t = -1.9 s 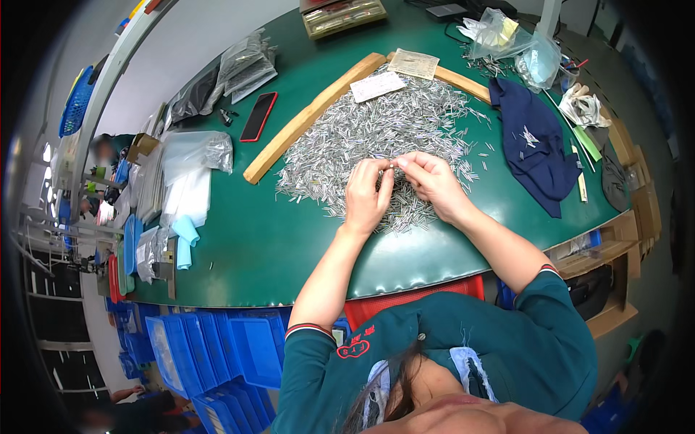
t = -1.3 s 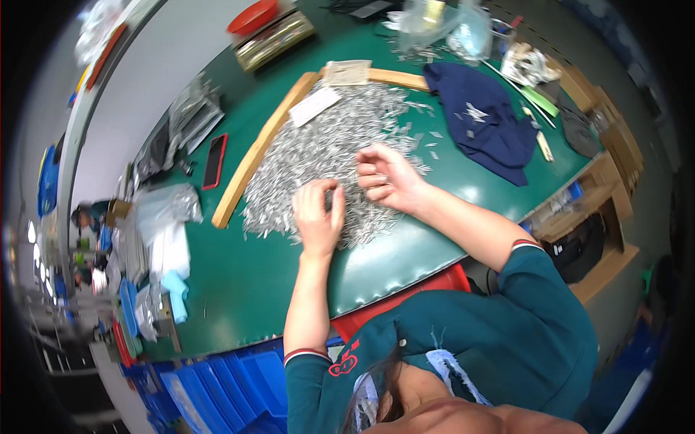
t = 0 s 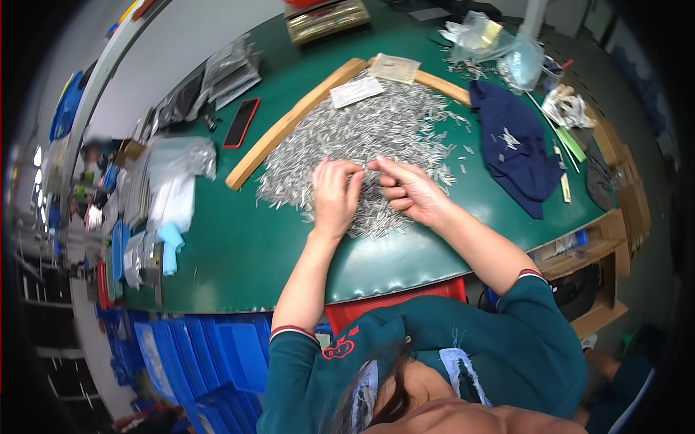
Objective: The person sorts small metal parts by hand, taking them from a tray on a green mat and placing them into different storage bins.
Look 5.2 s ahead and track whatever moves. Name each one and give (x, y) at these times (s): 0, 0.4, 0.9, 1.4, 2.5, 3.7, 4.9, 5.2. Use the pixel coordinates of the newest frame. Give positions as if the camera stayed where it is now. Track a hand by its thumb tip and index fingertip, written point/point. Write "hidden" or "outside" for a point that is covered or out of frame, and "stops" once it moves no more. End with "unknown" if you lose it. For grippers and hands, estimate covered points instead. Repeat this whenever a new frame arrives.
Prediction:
small silver metal pins: (366, 166) (376, 171) (376, 171) (376, 176) (371, 176) (375, 170) stops
left hand: (360, 174)/(357, 170) (372, 177)/(365, 173) (372, 177)/(364, 174) (378, 181)/(366, 175) (377, 184)/(364, 151) (374, 176)/(373, 168) (367, 171)/(375, 161) (366, 171)/(379, 158)
right hand: (381, 160)/(372, 168) (379, 169)/(376, 177) (385, 164)/(381, 172) (381, 172)/(383, 180) (377, 173)/(380, 188) (381, 169)/(378, 176) stops

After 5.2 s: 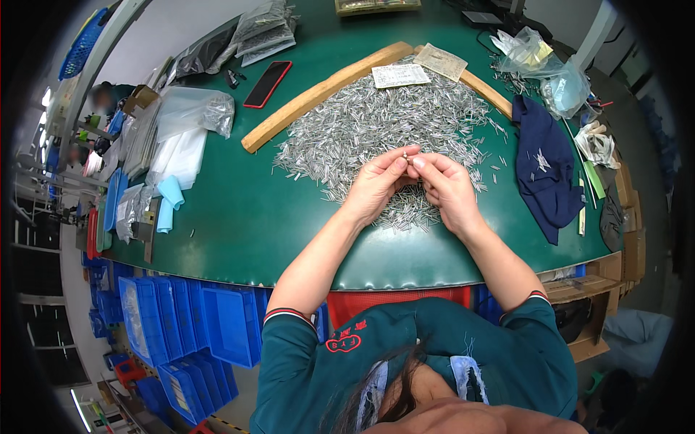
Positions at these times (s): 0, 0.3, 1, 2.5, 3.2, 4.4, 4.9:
left hand: (402, 158)/(416, 148) (398, 162)/(415, 152) (409, 169)/(416, 154) (406, 167)/(406, 161) (407, 165)/(413, 158) (403, 168)/(399, 161) (404, 165)/(402, 155)
right hand: (421, 159)/(411, 162) (419, 162)/(409, 165) (420, 162)/(412, 164) (418, 157)/(418, 168) (427, 156)/(417, 156) (444, 151)/(442, 165) (416, 161)/(412, 167)

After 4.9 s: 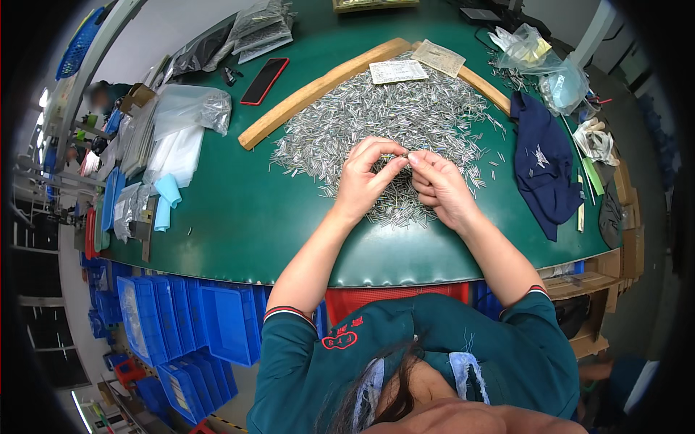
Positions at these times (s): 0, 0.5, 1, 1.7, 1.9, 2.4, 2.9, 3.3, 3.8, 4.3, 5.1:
left hand: (401, 161)/(399, 151) (403, 161)/(400, 153) (402, 160)/(406, 148) (407, 165)/(413, 145) (411, 172)/(413, 143) (404, 166)/(398, 156) (406, 163)/(397, 157) (400, 158)/(396, 154) (397, 156)/(392, 153) (403, 160)/(396, 156) (378, 142)/(372, 141)
right hand: (414, 157)/(409, 163) (413, 160)/(407, 160) (412, 166)/(408, 158) (409, 164)/(407, 158) (420, 151)/(408, 158) (425, 148)/(419, 156) (420, 152)/(419, 159) (419, 153)/(416, 160) (418, 155)/(411, 160) (415, 157)/(409, 155) (387, 230)/(385, 236)

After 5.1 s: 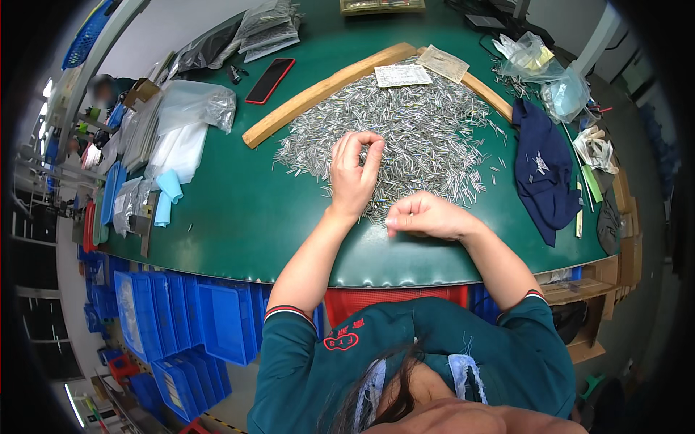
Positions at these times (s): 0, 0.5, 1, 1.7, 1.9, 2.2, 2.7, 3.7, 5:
left hand: (382, 144)/(376, 143) (406, 165)/(404, 158) (406, 186)/(403, 173) (406, 163)/(410, 154) (407, 164)/(412, 153) (406, 163)/(410, 154) (405, 163)/(408, 153) (405, 160)/(410, 153) (403, 165)/(406, 144)
right hand: (388, 232)/(386, 238) (418, 157)/(412, 163) (453, 138)/(443, 147) (416, 160)/(410, 162) (418, 159)/(411, 160) (417, 160)/(409, 160) (416, 161)/(409, 161) (419, 160)/(418, 165) (416, 162)/(404, 163)

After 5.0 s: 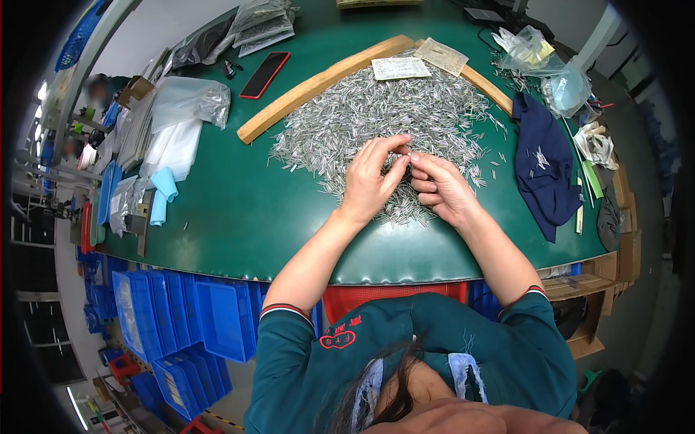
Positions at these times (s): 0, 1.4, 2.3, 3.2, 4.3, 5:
right hand: (415, 156)/(403, 157) (422, 147)/(414, 153) (414, 155)/(408, 156) (417, 155)/(409, 153) (424, 152)/(418, 155) (425, 150)/(421, 150)

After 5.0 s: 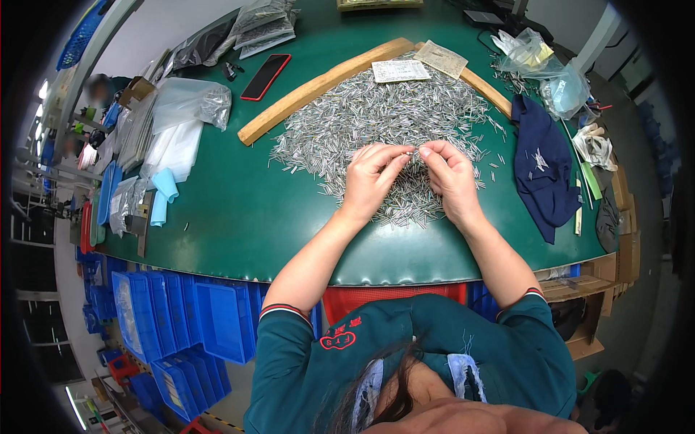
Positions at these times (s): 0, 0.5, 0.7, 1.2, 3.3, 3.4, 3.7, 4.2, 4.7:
left hand: (407, 160)/(408, 152) (407, 160)/(410, 146) (408, 161)/(411, 144) (409, 164)/(400, 125) (405, 161)/(403, 124) (405, 162)/(405, 124) (408, 165)/(411, 128) (407, 168)/(406, 132) (399, 181)/(397, 166)
right hand: (424, 152)/(420, 152) (417, 158)/(414, 154) (416, 160)/(412, 155) (417, 160)/(410, 155) (428, 148)/(418, 159) (417, 155)/(411, 161) (416, 156)/(413, 161) (537, 129)/(531, 126) (436, 134)/(424, 138)

